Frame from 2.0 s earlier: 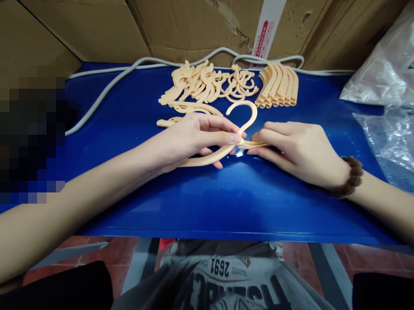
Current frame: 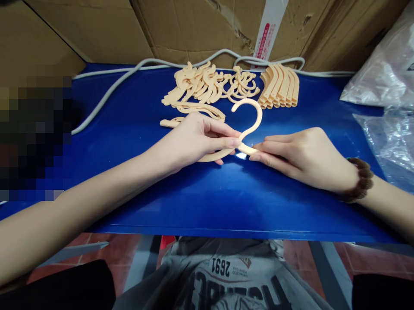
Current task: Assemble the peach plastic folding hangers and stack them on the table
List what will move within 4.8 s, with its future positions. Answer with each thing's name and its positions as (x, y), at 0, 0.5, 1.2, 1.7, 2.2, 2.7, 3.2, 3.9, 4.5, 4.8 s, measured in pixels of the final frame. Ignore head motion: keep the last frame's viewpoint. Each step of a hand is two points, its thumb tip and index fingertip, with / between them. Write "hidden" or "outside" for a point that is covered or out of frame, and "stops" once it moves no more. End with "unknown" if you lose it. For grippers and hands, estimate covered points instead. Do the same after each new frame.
peach folding hanger body with hook: (241, 140) (241, 143) (244, 153) (245, 145) (255, 150) (263, 139) (260, 137) (254, 139) stops
peach hanger extension piece with clip: (173, 94) (173, 94) (173, 94) (173, 94) (173, 94) (173, 94) (173, 94) (173, 94) (173, 94) (175, 82)
left hand: (241, 144)/(245, 143) (242, 147)/(244, 147) (245, 166)/(230, 162) (244, 157)/(227, 154) (249, 171)/(243, 156) (252, 168)/(255, 156) (240, 148)/(235, 147) (182, 77)/(181, 77) (185, 77)/(172, 80) (183, 74)/(173, 75)
right hand: (255, 158)/(249, 156) (255, 159)/(254, 158) (259, 138)/(265, 138) (257, 147)/(247, 130) (259, 144)/(247, 142) (274, 130)/(267, 132) (275, 126)/(266, 128) (259, 141)/(251, 139) (254, 151)/(247, 147) (251, 153)/(244, 144)

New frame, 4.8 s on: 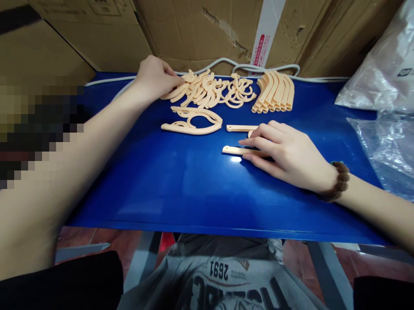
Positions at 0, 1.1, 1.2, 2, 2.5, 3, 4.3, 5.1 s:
peach folding hanger body with hook: (250, 140) (260, 132) (260, 132) (265, 128) (268, 126) (269, 126) (262, 134) (263, 134)
peach hanger extension piece with clip: (175, 90) (176, 73) (181, 81) (223, 137) (227, 139) (229, 143) (229, 149) (229, 152)
left hand: (184, 81)/(176, 82) (187, 59)/(178, 66) unknown

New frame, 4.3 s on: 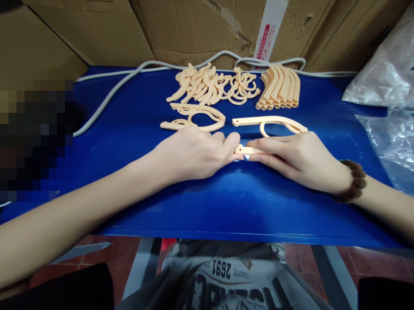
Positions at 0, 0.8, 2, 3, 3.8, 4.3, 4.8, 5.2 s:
peach folding hanger body with hook: (269, 133) (270, 132) (271, 129) (269, 111) (261, 134) (268, 132) (270, 130) (265, 130)
peach hanger extension piece with clip: (234, 150) (234, 152) (229, 153) (230, 136) (228, 158) (232, 118) (248, 142) (250, 146)
left hand: (233, 150)/(220, 149) (241, 154)/(221, 150) (241, 152)/(220, 151) (230, 136)/(223, 134) (231, 156)/(226, 155) (226, 144)/(231, 158) (220, 140)/(228, 149) (234, 150)/(228, 147)
right hand: (252, 155)/(242, 151) (254, 157)/(242, 150) (254, 156)/(249, 150) (273, 124)/(266, 129) (266, 128)/(260, 126) (277, 121)/(267, 117) (276, 121)/(278, 125) (273, 127)/(271, 128)

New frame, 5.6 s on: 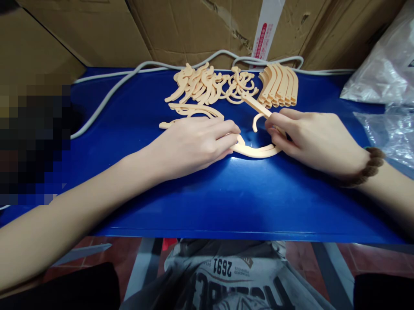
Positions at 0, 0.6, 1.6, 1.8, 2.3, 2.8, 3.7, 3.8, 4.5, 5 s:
peach folding hanger body with hook: (260, 131) (254, 140) (238, 158) (234, 159) (228, 153) (226, 152) (226, 152) (226, 152) (226, 153) (231, 151)
peach hanger extension piece with clip: (248, 149) (245, 151) (236, 139) (239, 140) (237, 138) (233, 138) (232, 138) (232, 138) (232, 138) (242, 133)
peach hanger extension piece with clip: (177, 92) (177, 92) (177, 92) (177, 92) (177, 92) (176, 93) (175, 95) (174, 95) (200, 51) (271, 120)
left hand: (234, 143)/(231, 143) (234, 147)/(230, 143) (238, 148)/(227, 142) (235, 148)/(230, 144) (230, 139)/(228, 140) (198, 86)/(189, 93) (179, 91)/(171, 94) (182, 94)/(173, 96) (204, 82)/(193, 85) (253, 156)/(235, 166)
right hand: (271, 132)/(269, 132) (267, 142)/(264, 142) (249, 168)/(253, 168) (248, 172)/(246, 170) (252, 164)/(255, 162) (249, 168)/(256, 167) (249, 169)/(254, 165) (250, 168)/(254, 165) (253, 159)/(239, 135) (260, 155)/(251, 123)

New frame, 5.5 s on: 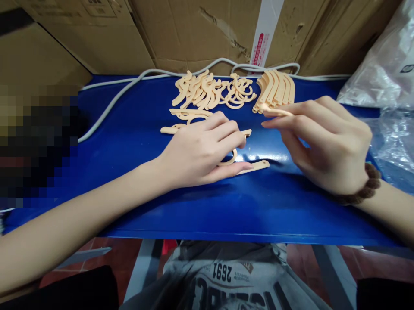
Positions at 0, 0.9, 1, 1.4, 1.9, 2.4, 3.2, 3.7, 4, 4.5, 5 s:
peach folding hanger body with hook: (233, 155) (234, 150) (233, 148) (233, 145) stops
peach hanger extension piece with clip: (279, 112) (272, 124) (276, 122) (274, 133) (275, 135) (271, 139) (272, 140) (273, 141) (272, 145) (273, 146) (270, 151)
left hand: (253, 167)/(242, 147) (246, 165)/(239, 167) (246, 161)/(237, 164) (245, 155)/(234, 160) (242, 152)/(235, 156) (243, 155)/(245, 157) (244, 152)/(248, 149) (246, 156)/(248, 152) (246, 158)/(245, 158) (245, 159)/(243, 158) (245, 159)/(247, 158)
right hand: (277, 125)/(262, 127) (275, 130)/(260, 120) (277, 128)/(263, 122) (274, 137)/(264, 133) (272, 141)/(266, 139) (254, 144)/(252, 140) (251, 148)/(257, 143) (250, 147)/(265, 152) (248, 148)/(268, 159) (250, 147)/(267, 161) (253, 155)/(261, 152)

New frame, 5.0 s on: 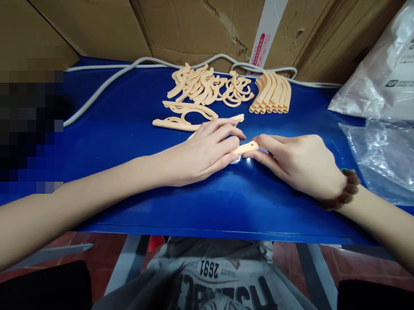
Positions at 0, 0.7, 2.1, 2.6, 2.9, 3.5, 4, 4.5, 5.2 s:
peach folding hanger body with hook: (228, 139) (227, 143) (227, 146) (226, 147) (227, 148) (227, 148) (227, 149) (225, 153) (219, 156)
peach hanger extension piece with clip: (264, 150) (268, 156) (266, 157) (266, 157) (266, 158) (266, 159) (266, 160) (266, 173) (257, 183)
left hand: (239, 156)/(241, 156) (240, 160)/(238, 161) (236, 162)/(235, 162) (236, 165)/(233, 166) (238, 166)/(234, 168) (237, 167)/(234, 167) (237, 167)/(234, 168) (240, 170)/(233, 165) (221, 152)/(238, 140)
right hand: (247, 153)/(255, 152) (246, 155)/(256, 153) (244, 165)/(246, 159) (241, 169)/(248, 166) (242, 168)/(253, 167) (241, 166)/(252, 166) (241, 164)/(256, 167) (241, 195)/(273, 176) (236, 206)/(255, 184)

